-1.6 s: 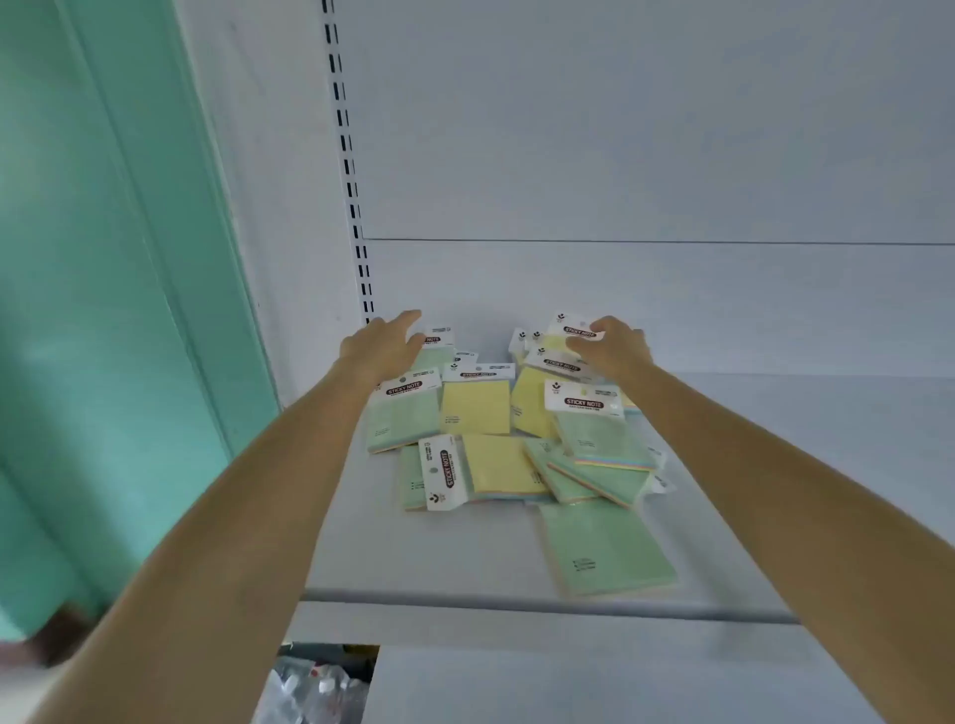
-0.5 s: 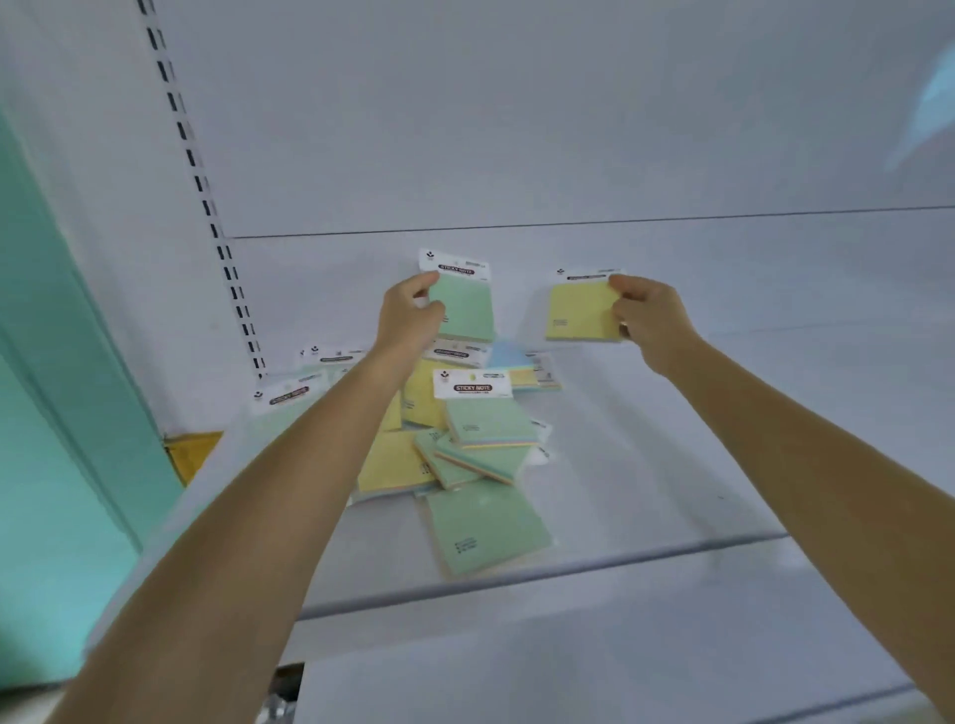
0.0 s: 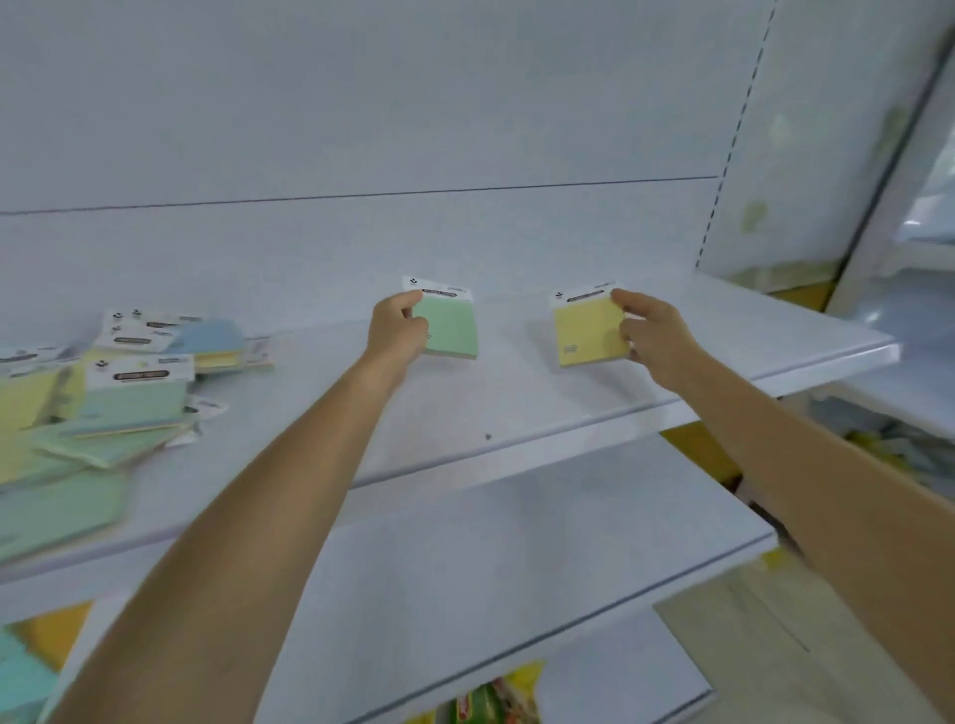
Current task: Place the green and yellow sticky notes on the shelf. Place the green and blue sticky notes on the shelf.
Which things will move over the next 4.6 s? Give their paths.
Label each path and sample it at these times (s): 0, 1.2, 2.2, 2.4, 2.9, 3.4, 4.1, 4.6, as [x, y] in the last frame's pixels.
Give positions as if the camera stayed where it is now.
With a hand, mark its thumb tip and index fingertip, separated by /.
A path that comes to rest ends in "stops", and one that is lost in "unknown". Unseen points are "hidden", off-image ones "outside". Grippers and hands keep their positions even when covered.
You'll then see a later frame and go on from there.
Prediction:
green sticky note pack: [445, 321] [627, 282] [640, 293] [638, 294] stops
yellow sticky note pack: [589, 328] [695, 284] stops
left hand: [414, 327]/[417, 295] [620, 281]/[605, 266] [663, 299]/[642, 290] [659, 298]/[640, 291] [639, 257]/[616, 248] [396, 257]/[369, 240] [7, 348]/outside outside
right hand: [624, 330]/[609, 296] [729, 275]/[711, 264] [703, 290]/[701, 280] [703, 290]/[701, 282] [675, 297]/[660, 277] [483, 348]/[460, 326] [212, 323]/[231, 318] [222, 328]/[225, 308]

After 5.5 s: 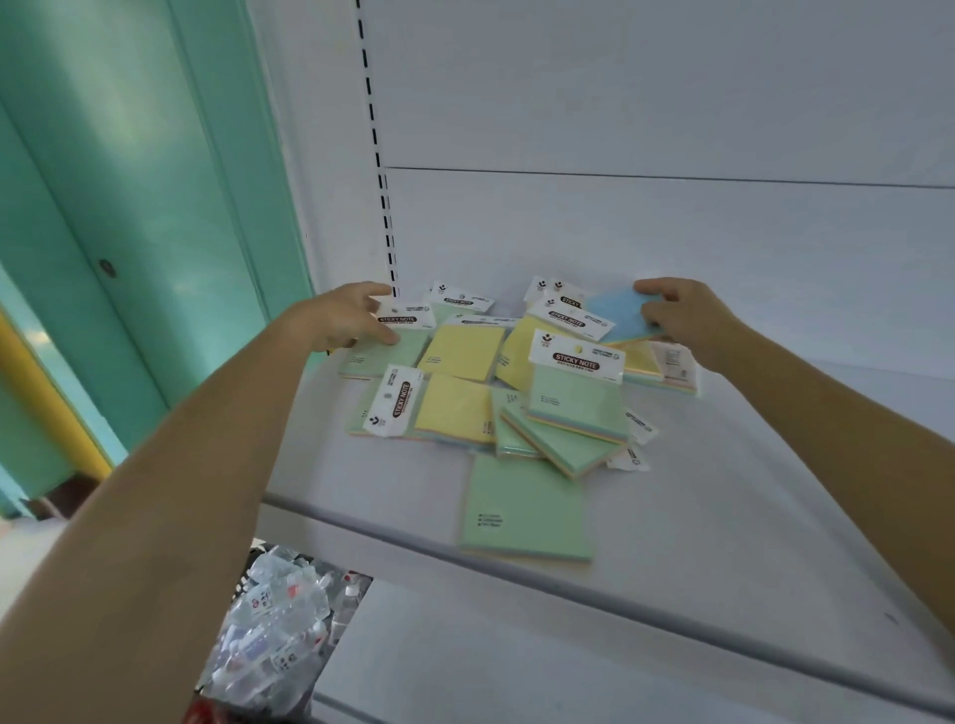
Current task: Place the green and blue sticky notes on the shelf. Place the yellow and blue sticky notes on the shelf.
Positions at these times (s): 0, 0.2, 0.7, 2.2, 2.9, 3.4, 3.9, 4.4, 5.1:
green sticky note pack: [386, 345] [386, 314] [615, 278] outside outside outside outside stops
blue sticky note pack: [618, 313] [635, 301] [821, 322] outside outside stops
left hand: [398, 344]/[395, 294] [386, 305]/[372, 257] [603, 249]/[600, 231] outside outside outside outside outside [607, 358]/[583, 343]
right hand: [643, 312]/[631, 285] [664, 311]/[654, 266] [844, 360]/[843, 288] outside outside outside outside outside [754, 403]/[738, 383]

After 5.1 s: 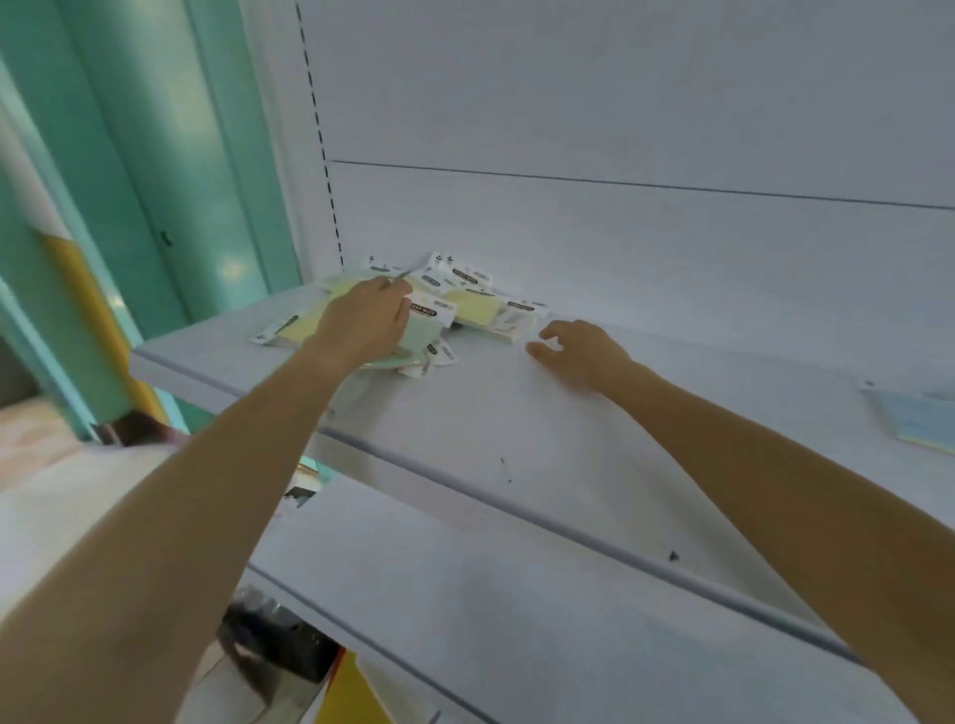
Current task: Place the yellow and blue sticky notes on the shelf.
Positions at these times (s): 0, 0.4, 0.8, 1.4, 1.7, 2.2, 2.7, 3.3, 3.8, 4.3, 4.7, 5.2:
yellow sticky note pack: hidden [359, 294] [361, 291] [358, 250] [453, 269] [471, 276] [550, 306] [804, 363] [776, 371] [791, 373] [896, 366] outside
blue sticky note pack: [515, 319] [515, 319] [514, 318] [538, 302] [551, 307] [566, 294] [642, 356] outside [941, 400] [921, 415] stops
left hand: [403, 296]/[404, 289] [345, 296]/[330, 283] [367, 306]/[340, 287] [346, 252]/[348, 228] [439, 265]/[443, 240] [444, 277]/[461, 250] [511, 310]/[532, 281] [774, 368]/[787, 333] [772, 375]/[770, 347] [791, 374]/[789, 346] [914, 376]/[914, 341] outside
right hand: [528, 344]/[540, 335] [493, 316]/[521, 312] [507, 323]/[521, 300] [555, 316]/[550, 301] [514, 319]/[560, 324] [575, 290]/[573, 257] [694, 371]/[677, 327] outside outside outside outside outside

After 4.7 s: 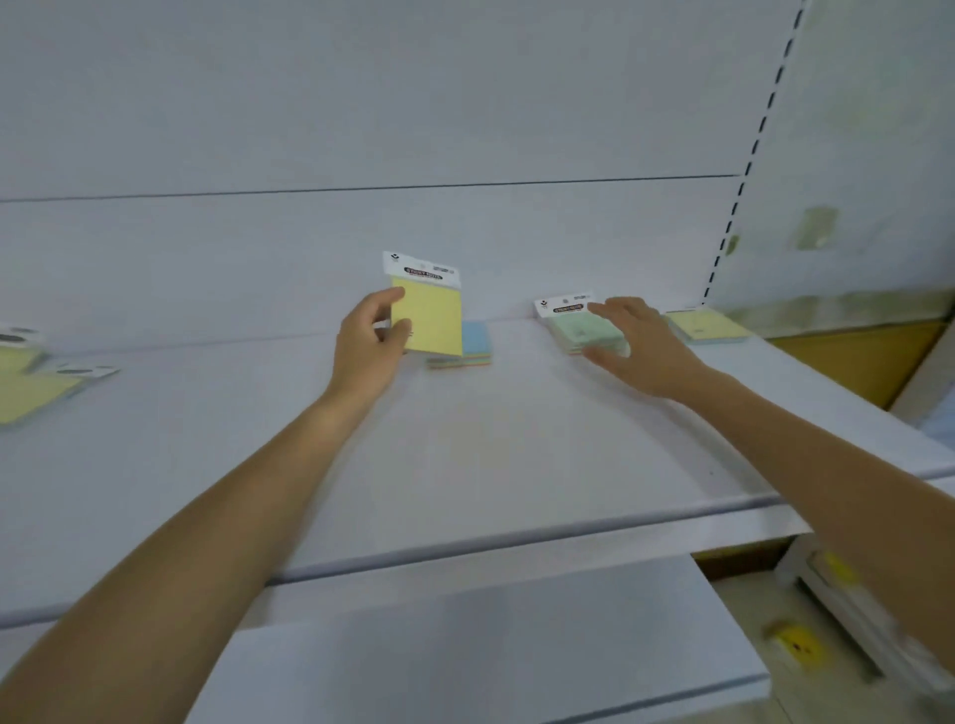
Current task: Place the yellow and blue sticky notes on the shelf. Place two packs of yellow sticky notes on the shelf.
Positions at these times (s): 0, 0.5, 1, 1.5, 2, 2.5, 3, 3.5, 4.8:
yellow sticky note pack: [427, 311] [669, 285] [704, 315] [706, 318] [692, 318] stops
yellow sticky note pack: outside outside outside outside outside outside outside outside [200, 317]
yellow sticky note pack: [33, 394] [33, 394] [33, 394] [33, 394] [33, 394] [33, 394] [33, 394] [63, 379] [314, 340]
left hand: [401, 322]/[400, 293] [671, 290]/[653, 271] [704, 313]/[688, 310] [707, 330]/[694, 322] [651, 282]/[647, 257] [175, 365]/[179, 338] outside outside [146, 313]/[165, 277]
right hand: [585, 350]/[592, 308] [713, 395]/[710, 357] [712, 391]/[715, 374] [713, 392]/[709, 370] [693, 365]/[690, 326] [290, 431]/[284, 408] [32, 395]/[60, 376] [42, 390]/[100, 352] [346, 354]/[338, 307]

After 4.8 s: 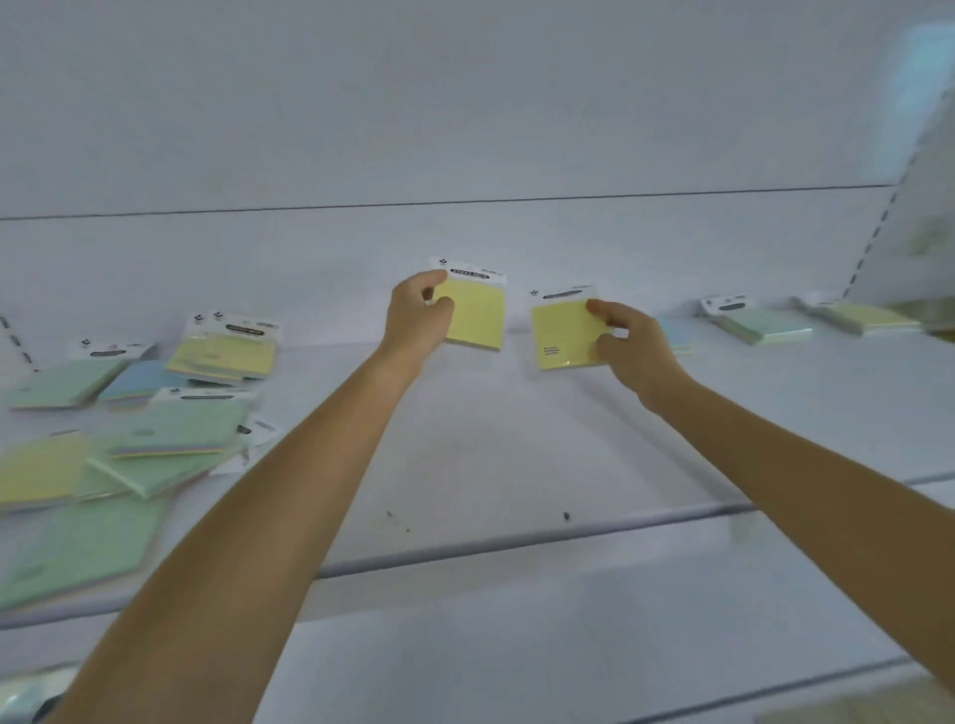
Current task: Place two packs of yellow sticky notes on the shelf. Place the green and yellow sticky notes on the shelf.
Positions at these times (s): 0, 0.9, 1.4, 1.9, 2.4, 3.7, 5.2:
yellow sticky note pack: [470, 309] [820, 283] [828, 272] [827, 294] [868, 283] [845, 302] [845, 302]
yellow sticky note pack: [569, 330] [932, 315] [873, 300] [865, 309] [889, 314] hidden hidden
green sticky note pack: [69, 379] hidden hidden hidden hidden hidden [100, 370]
left hand: [442, 304]/[444, 274] [804, 283]/[793, 258] [819, 275]/[804, 253] [823, 297]/[800, 276] [863, 292]/[857, 290] [806, 277]/[777, 246] [65, 362]/[65, 346]
right hand: [608, 341]/[589, 301] outside [916, 293]/[893, 275] [889, 308]/[875, 300] [884, 345]/[928, 301] [832, 354]/[819, 299] [224, 355]/[251, 336]

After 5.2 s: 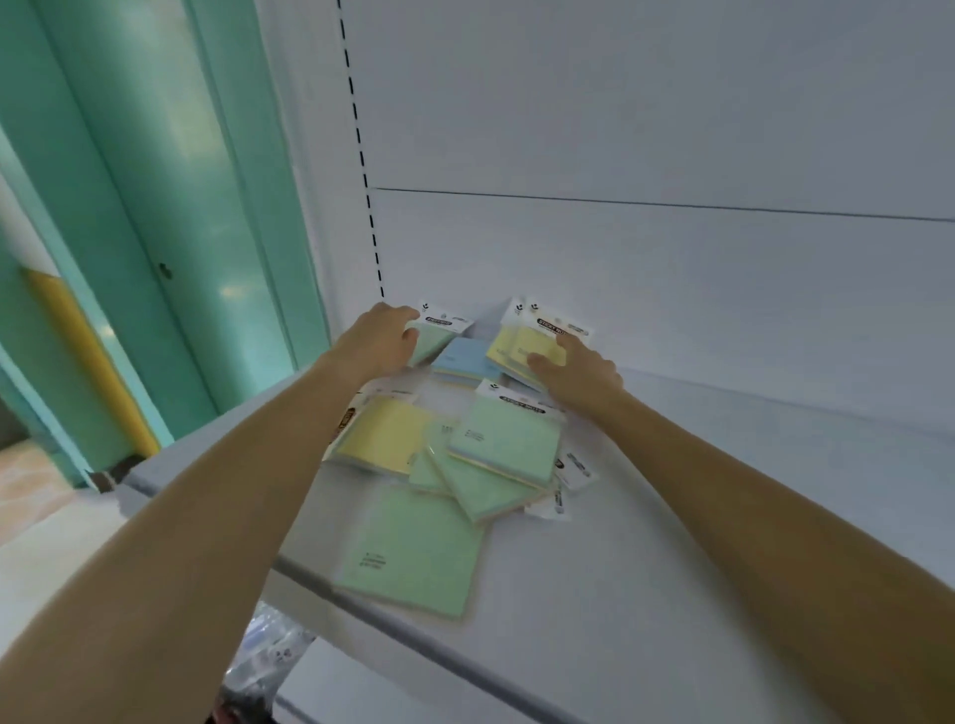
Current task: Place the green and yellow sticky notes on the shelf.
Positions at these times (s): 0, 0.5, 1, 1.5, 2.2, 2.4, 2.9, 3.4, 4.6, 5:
green sticky note pack: [428, 337] [430, 334] [539, 278] outside outside outside outside outside outside hidden
yellow sticky note pack: [537, 346] [530, 341] [682, 384] outside hidden hidden hidden hidden hidden hidden
left hand: [410, 327]/[412, 310] [405, 328]/[417, 305] [497, 274]/[519, 242] outside outside outside outside outside outside [601, 437]/[593, 405]
right hand: [532, 355]/[556, 338] [557, 356]/[562, 327] [742, 400]/[735, 348] outside unknown

